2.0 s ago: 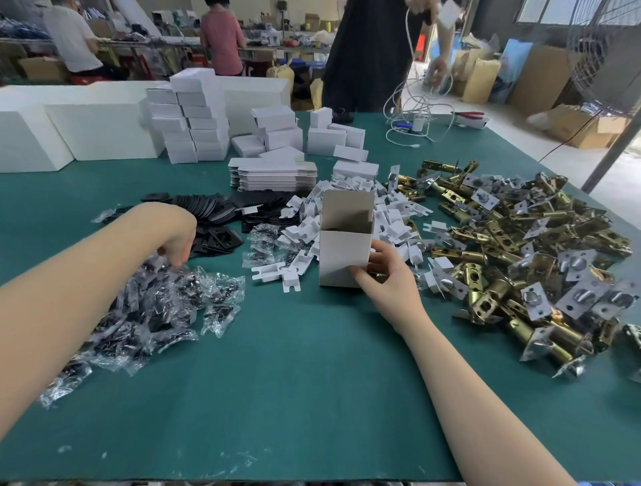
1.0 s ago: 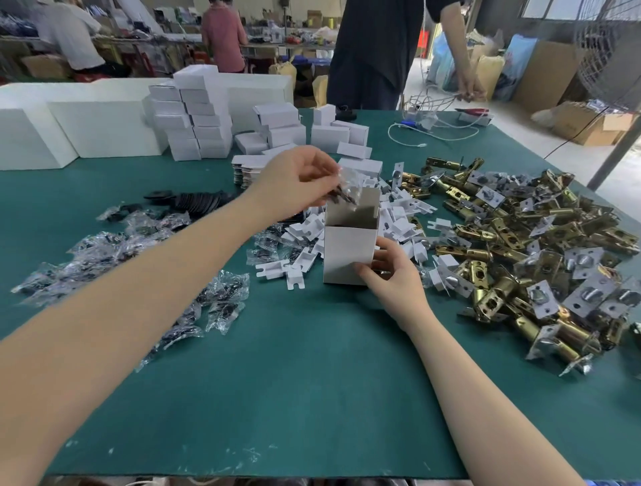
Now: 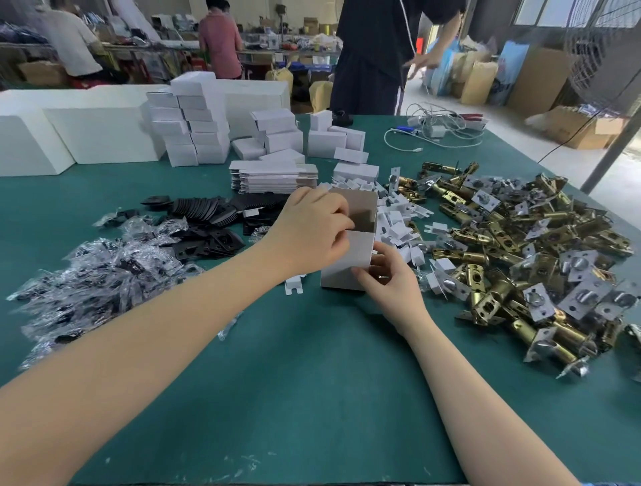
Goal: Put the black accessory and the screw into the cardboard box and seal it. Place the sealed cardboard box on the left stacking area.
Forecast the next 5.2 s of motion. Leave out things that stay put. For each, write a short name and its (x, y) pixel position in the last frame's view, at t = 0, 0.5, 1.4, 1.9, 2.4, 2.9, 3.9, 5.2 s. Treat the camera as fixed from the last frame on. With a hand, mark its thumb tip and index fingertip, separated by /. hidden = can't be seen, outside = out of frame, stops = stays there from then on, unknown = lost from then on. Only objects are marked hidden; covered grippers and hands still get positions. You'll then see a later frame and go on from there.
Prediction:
white cardboard box: (353, 251) (343, 250) (332, 254) (332, 255) (333, 256) (335, 262) (211, 173) (221, 173)
left hand: (340, 228)/(349, 224) (324, 234)/(325, 214) (324, 230)/(337, 214) (323, 230)/(331, 217) (327, 236)/(334, 226) (357, 239)/(350, 223) (199, 169)/(193, 171) (228, 191)/(210, 185)
right hand: (354, 269)/(362, 242) (365, 244)/(371, 215) (361, 230)/(357, 220) (356, 231)/(355, 218) (353, 233)/(355, 231) (370, 217)/(358, 228) (355, 253)/(349, 251) (347, 258)/(344, 259)

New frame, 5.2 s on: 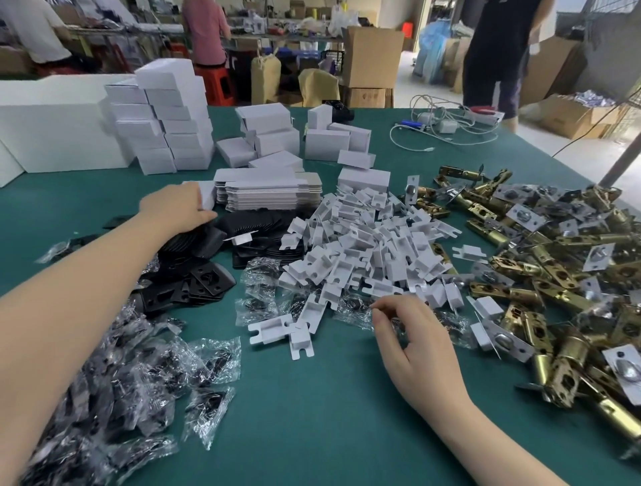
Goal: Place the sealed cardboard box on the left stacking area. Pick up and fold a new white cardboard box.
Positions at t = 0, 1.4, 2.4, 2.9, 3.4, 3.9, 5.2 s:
white cardboard box: (203, 194) (187, 210) stops
white cardboard box: hidden (388, 223) (347, 253) (351, 260) (363, 274) (337, 280) (346, 301)
left hand: (214, 209)/(191, 203) (345, 242)/(349, 237) (350, 293)/(353, 274) (344, 299)/(336, 261) (342, 327)/(331, 258) (323, 288)/(298, 265) (306, 280)/(322, 290)
right hand: (374, 313)/(370, 313) (424, 301)/(423, 263) (368, 307)/(387, 262) (392, 311)/(380, 300) (400, 304)/(380, 298) (355, 334)/(348, 305) (375, 303)/(377, 322)

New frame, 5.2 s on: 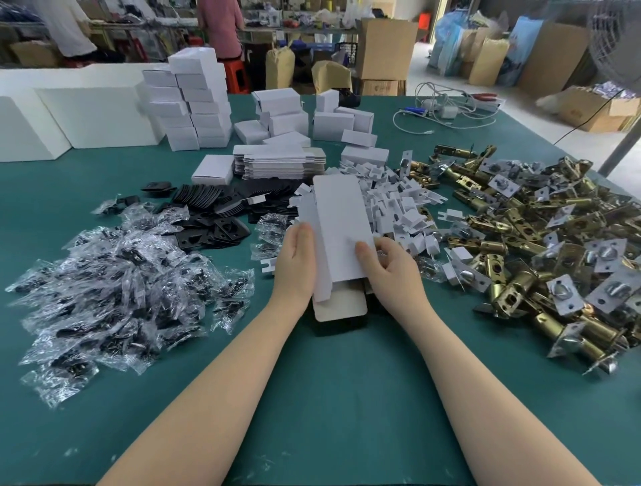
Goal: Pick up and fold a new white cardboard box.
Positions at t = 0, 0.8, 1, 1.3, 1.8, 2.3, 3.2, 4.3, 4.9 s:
white cardboard box: (339, 238) (358, 230) (354, 232) (347, 238) (353, 236) (345, 231) (355, 227) (349, 241) (347, 252)
left hand: (307, 221)/(320, 229) (331, 249)/(339, 219) (330, 247)/(336, 218) (338, 251)/(330, 230) (346, 251)/(345, 232) (330, 239)/(330, 223) (346, 247)/(349, 229) (351, 250)/(265, 201) (344, 285)/(335, 222)
right hand: (361, 241)/(363, 257) (390, 227)/(376, 215) (378, 249)/(372, 222) (364, 263)/(367, 233) (365, 254)/(371, 238) (374, 266)/(362, 253) (375, 240)/(375, 239) (383, 232)/(388, 221) (380, 235)/(380, 226)

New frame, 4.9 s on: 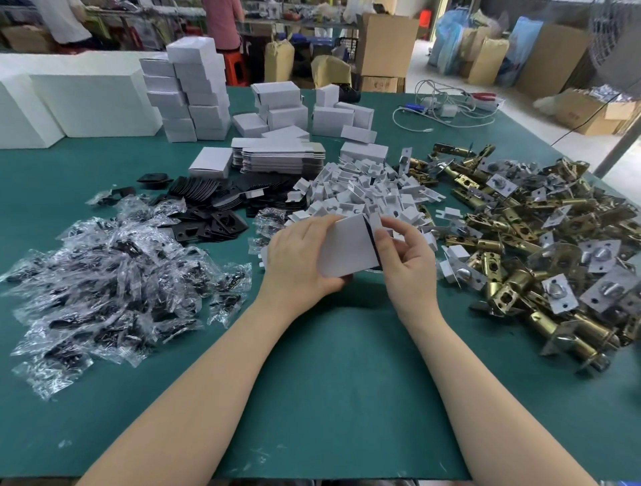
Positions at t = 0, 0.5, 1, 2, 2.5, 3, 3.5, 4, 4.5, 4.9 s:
white cardboard box: (346, 246) (348, 248) (344, 246) (341, 239) (363, 231) (348, 228) (356, 238) (357, 238) (357, 236) (353, 221)
left hand: (342, 279)/(334, 216) (344, 283)/(334, 220) (344, 277)/(331, 216) (347, 268)/(321, 211) (360, 251)/(315, 187) (358, 251)/(350, 218) (340, 244)/(336, 195) (339, 237)/(338, 196) (334, 233)/(331, 194) (343, 234)/(338, 182)
right hand: (379, 230)/(379, 221) (376, 234)/(378, 226) (372, 239)/(369, 218) (367, 239)/(366, 220) (405, 225)/(411, 209) (386, 228)/(373, 224) (371, 239)/(390, 203) (372, 239)/(391, 202) (373, 235)/(391, 199) (366, 223)/(379, 184)

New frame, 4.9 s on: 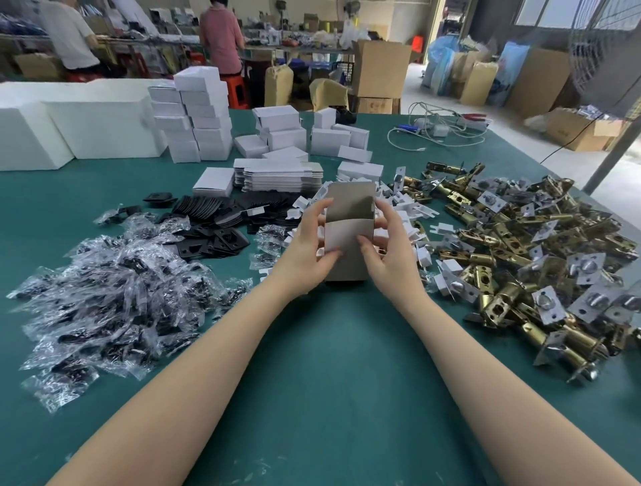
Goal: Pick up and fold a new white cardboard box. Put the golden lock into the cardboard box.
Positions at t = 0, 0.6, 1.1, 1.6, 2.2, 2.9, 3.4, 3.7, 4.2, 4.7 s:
white cardboard box: (349, 235) (347, 220) (355, 221) (353, 219) (354, 220) (358, 228) (358, 229) (356, 233) (362, 230) (358, 234)
golden lock latch: (473, 259) (473, 259) (473, 259) (441, 245) (462, 231) (365, 151) (356, 192) hidden hidden hidden
left hand: (339, 248)/(334, 199) (334, 252)/(339, 186) (337, 248)/(333, 186) (338, 244)/(329, 187) (345, 238)/(325, 187) (341, 242)/(339, 218) (340, 242)/(341, 216) (340, 242)/(340, 217) (355, 234)/(349, 220) (352, 254)/(340, 217)
right hand: (361, 237)/(373, 200) (354, 248)/(366, 189) (444, 248)/(446, 248) (439, 253)/(447, 247) (465, 237)/(467, 232) (383, 135)/(385, 131) (352, 188)/(361, 181) (344, 212)/(350, 205) (395, 256)/(403, 265) (410, 250)/(407, 236)

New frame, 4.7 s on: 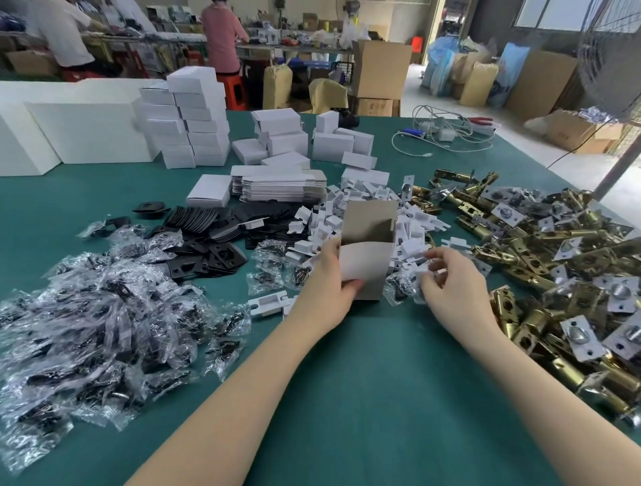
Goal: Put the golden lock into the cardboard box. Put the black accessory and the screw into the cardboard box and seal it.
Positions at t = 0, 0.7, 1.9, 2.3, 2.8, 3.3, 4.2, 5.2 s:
white cardboard box: (367, 253) (362, 249) (357, 250) (358, 252) (361, 248) stops
small white plastic insert: (431, 275) (430, 251) (380, 216) hidden hidden hidden hidden hidden
black accessory plate: hidden hidden hidden hidden hidden hidden (226, 211) (244, 244)
left hand: (361, 275)/(347, 234) (342, 278)/(351, 241) (348, 259)/(348, 240) (349, 261)/(355, 244) (300, 201)/(300, 185) (207, 220)/(209, 221) (226, 204)/(234, 202) (251, 257)/(260, 241)
right hand: (424, 271)/(421, 256) (420, 254)/(418, 241) (373, 220)/(371, 208) (382, 234)/(375, 206) (363, 279)/(370, 249) (363, 276)/(371, 247) (362, 271)/(371, 248) (363, 270)/(373, 248)

